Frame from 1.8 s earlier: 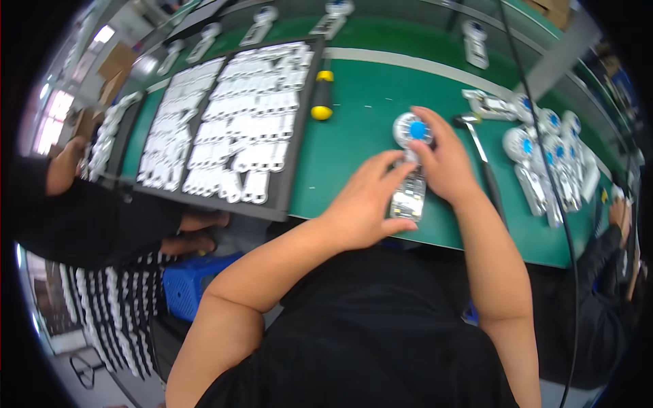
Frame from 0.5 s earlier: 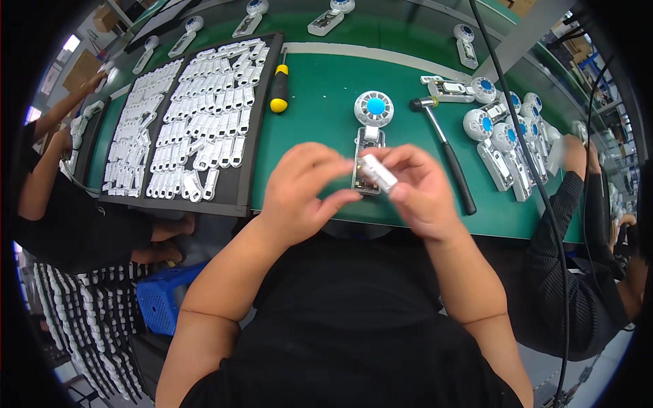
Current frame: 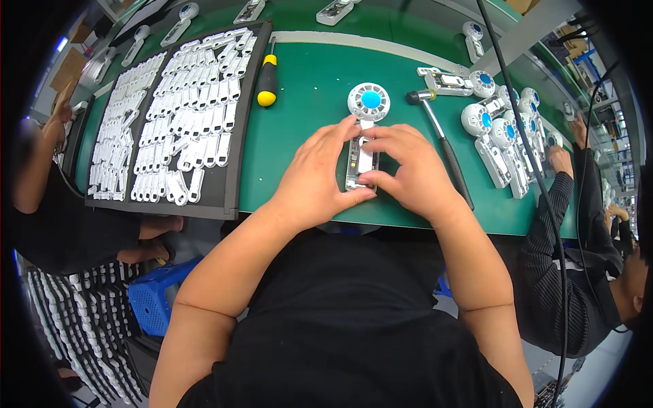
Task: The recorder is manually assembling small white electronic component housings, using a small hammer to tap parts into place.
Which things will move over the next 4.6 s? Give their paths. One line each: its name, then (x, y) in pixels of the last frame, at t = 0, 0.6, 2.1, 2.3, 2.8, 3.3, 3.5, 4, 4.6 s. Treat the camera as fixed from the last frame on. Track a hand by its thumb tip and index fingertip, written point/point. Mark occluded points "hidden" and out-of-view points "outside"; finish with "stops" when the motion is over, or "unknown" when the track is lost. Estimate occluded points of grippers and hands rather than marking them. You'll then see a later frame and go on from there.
white handheld fan with blue hub: (364, 135) (365, 133) (369, 134) (368, 134) (365, 137) (368, 138) (370, 137) (373, 134) (377, 133)
small mallet with black handle: (444, 141) (444, 141) (447, 143) (408, 195) (407, 192) (434, 179) (427, 177) stops
left hand: (367, 192)/(354, 117) (358, 196)/(358, 153) (355, 211)/(367, 175) (354, 208)/(366, 174) (352, 209)/(365, 176) (353, 210)/(368, 175) (358, 192)/(359, 158) (359, 195)/(356, 159) (349, 194)/(353, 154)
right hand: (367, 181)/(368, 150) (368, 176)/(364, 152) (445, 162)/(454, 144) (419, 210)/(408, 180) (418, 212)/(403, 170) (433, 199)/(429, 155) (425, 195)/(421, 157) stops

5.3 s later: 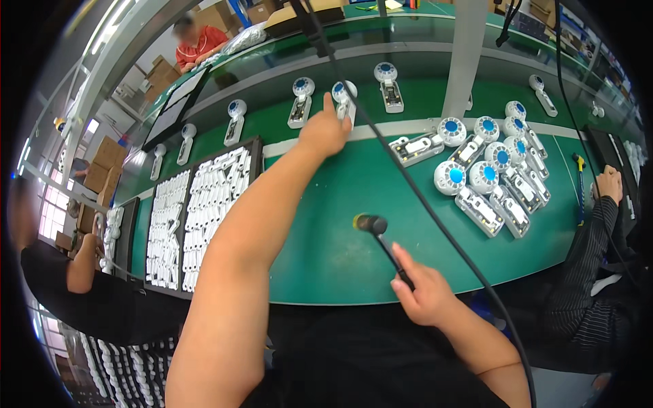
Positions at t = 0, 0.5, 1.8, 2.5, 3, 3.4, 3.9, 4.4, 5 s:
white handheld fan with blue hub: (345, 104) (533, 91) stops
white handheld fan with blue hub: (301, 102) (322, 135) (331, 234) (348, 231) (352, 229) (353, 228) (354, 229) stops
small mallet with black handle: (399, 267) (418, 227) (436, 225) (436, 225) (436, 225) (436, 225) (436, 225) (436, 225) (449, 219)
small white plastic cover: hidden hidden (331, 280) (385, 244) (374, 246) (373, 240) (356, 247) stops
left hand: (347, 123)/(322, 98) (321, 165)/(302, 132) (332, 298)/(323, 279) (359, 274)/(349, 238) (360, 275)/(352, 239) (360, 273)/(354, 237) (362, 273)/(344, 222) (362, 273)/(341, 220) (361, 292)/(357, 258)
right hand: (397, 282)/(398, 240) (427, 263)/(422, 223) (338, 297)/(328, 271) (385, 264)/(384, 222) (378, 264)/(375, 227) (378, 258)/(372, 224) (364, 265)/(355, 233) (362, 264)/(355, 236) (451, 231)/(460, 208)

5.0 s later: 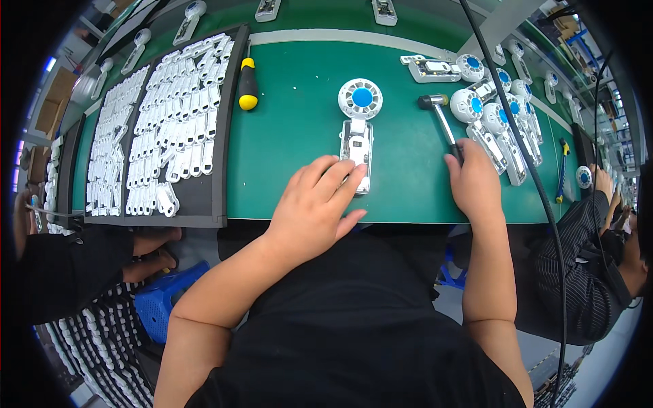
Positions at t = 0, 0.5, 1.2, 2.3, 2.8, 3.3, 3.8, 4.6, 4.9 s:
white handheld fan with blue hub: (358, 134) (353, 135) (353, 140) (364, 133) (376, 126) (409, 20) (427, 11) stops
white handheld fan with blue hub: (385, 10) (385, 10) (385, 10) (385, 10) (385, 10) (385, 10) outside (347, 158) (349, 159)
small mallet with black handle: (453, 148) (416, 190) (417, 192) (427, 176) (425, 176) (428, 185) (429, 176) (450, 155) (450, 155)
left hand: (355, 212)/(359, 168) (351, 210)/(361, 171) (352, 209)/(362, 172) (351, 196)/(349, 158) (348, 198)/(345, 154) (329, 71)/(301, 36) (291, 20)/(271, 2) (341, 217)/(331, 151) (340, 215)/(338, 155)
right hand: (452, 161)/(464, 141) (410, 210)/(400, 166) (418, 207)/(407, 167) (429, 186)/(421, 150) (426, 191)/(420, 151) (418, 203)/(413, 165) (418, 198)/(416, 161) (359, 151)/(363, 104) (355, 149)/(357, 101)

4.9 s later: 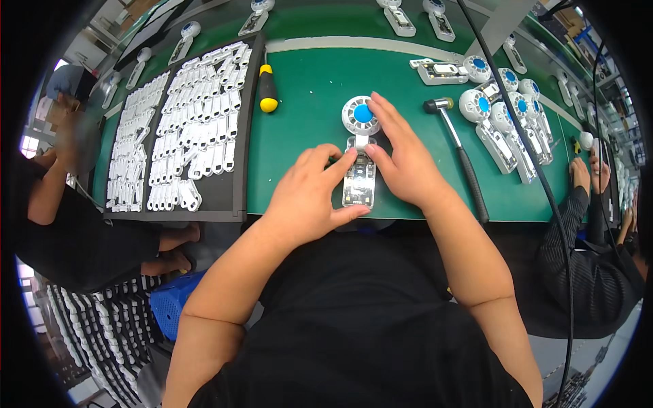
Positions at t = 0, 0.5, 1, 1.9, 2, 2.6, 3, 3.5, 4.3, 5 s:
white handheld fan with blue hub: (360, 152) (361, 150) (356, 152) (365, 146) (366, 145) (354, 137) (354, 137) (359, 141) stops
small mallet with black handle: (460, 150) (460, 150) (460, 150) (460, 150) (460, 150) (460, 150) (460, 150) (460, 150) (460, 150) (403, 187)
small white plastic cover: hidden hidden hidden (200, 191) (201, 192) (303, 193) (346, 203) (374, 160) (362, 160) (363, 161)
left hand: (355, 211)/(352, 153) (361, 212)/(360, 156) (366, 212)/(362, 156) (208, 197)/(192, 206) (207, 197)/(192, 206) (290, 197)/(293, 173) (339, 200)/(357, 151) (350, 189)/(335, 118) (360, 206)/(362, 161) (358, 210)/(369, 178)
right hand: (369, 147)/(369, 101) (369, 147)/(371, 102) (371, 148)/(367, 102) (382, 203)/(374, 144) (382, 203)/(375, 144) (342, 220)/(336, 189) (352, 229)/(358, 206) (372, 189)/(376, 158) (373, 176)/(367, 153) (416, 198)/(405, 175)

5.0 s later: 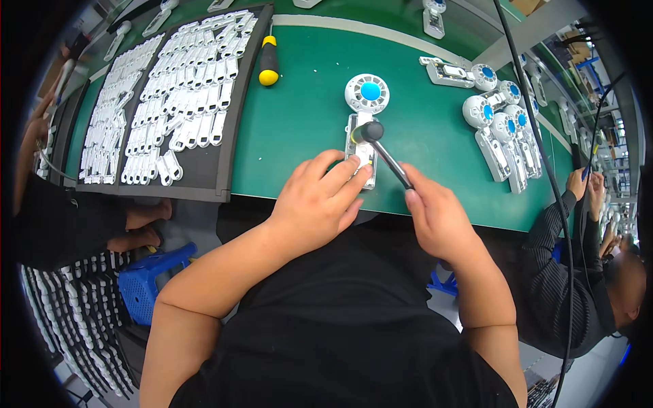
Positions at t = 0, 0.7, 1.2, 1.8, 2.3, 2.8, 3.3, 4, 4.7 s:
white handheld fan with blue hub: (363, 129) (359, 129) (370, 129) (371, 129) (385, 123) (443, 2) (476, 28) stops
white handheld fan with blue hub: (221, 4) (221, 4) (221, 4) (221, 4) (221, 4) (221, 4) outside (398, 135) (396, 133)
small mallet with black handle: (406, 184) (413, 185) (429, 168) (428, 172) (429, 173) (431, 184) (437, 178) (469, 156) (469, 156)
left hand: (350, 201)/(368, 169) (347, 199)/(367, 170) (356, 186)/(357, 153) (349, 189)/(351, 153) (352, 188)/(357, 136) (352, 23)/outside (327, 20)/outside (372, 198)/(362, 132) (369, 197)/(372, 140)
right hand: (414, 195)/(405, 170) (418, 197)/(408, 169) (427, 180)/(419, 155) (426, 183)/(419, 153) (421, 187)/(415, 161) (416, 200)/(410, 168) (422, 195)/(423, 162) (374, 98)/(374, 73) (383, 99)/(379, 73)

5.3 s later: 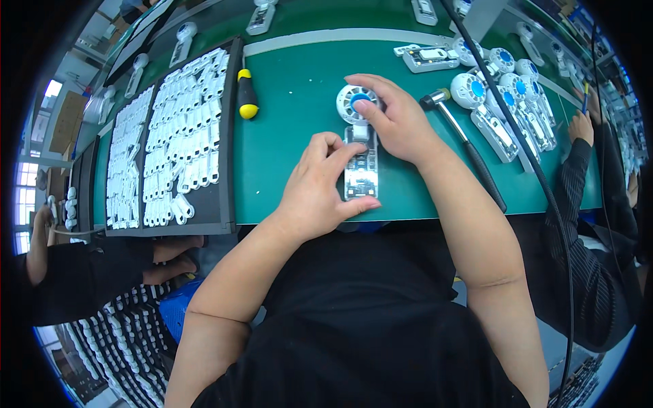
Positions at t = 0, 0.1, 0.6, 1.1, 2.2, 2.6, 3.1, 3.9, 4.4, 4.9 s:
small mallet with black handle: (467, 143) (467, 143) (467, 143) (467, 143) (467, 143) (467, 143) (467, 143) (417, 185) (437, 169) (435, 168)
small white plastic cover: hidden hidden (173, 206) (181, 194) (369, 154) stops
left hand: (375, 204)/(363, 148) (374, 204)/(362, 148) (193, 212)/(177, 194) (184, 194)/(190, 187) (370, 189)/(353, 117) (369, 189)/(356, 125) (366, 208)/(373, 173) (362, 205)/(376, 173) (361, 203)/(374, 172) (364, 196)/(361, 161)
right hand: (361, 105)/(353, 80) (366, 105)/(362, 75) (384, 201)/(381, 128) (376, 201)/(372, 154) (373, 175)/(373, 148) (375, 172)/(372, 149) (460, 143)/(468, 119) (416, 185)/(408, 167) (433, 172)/(421, 159) (433, 167)/(416, 156)

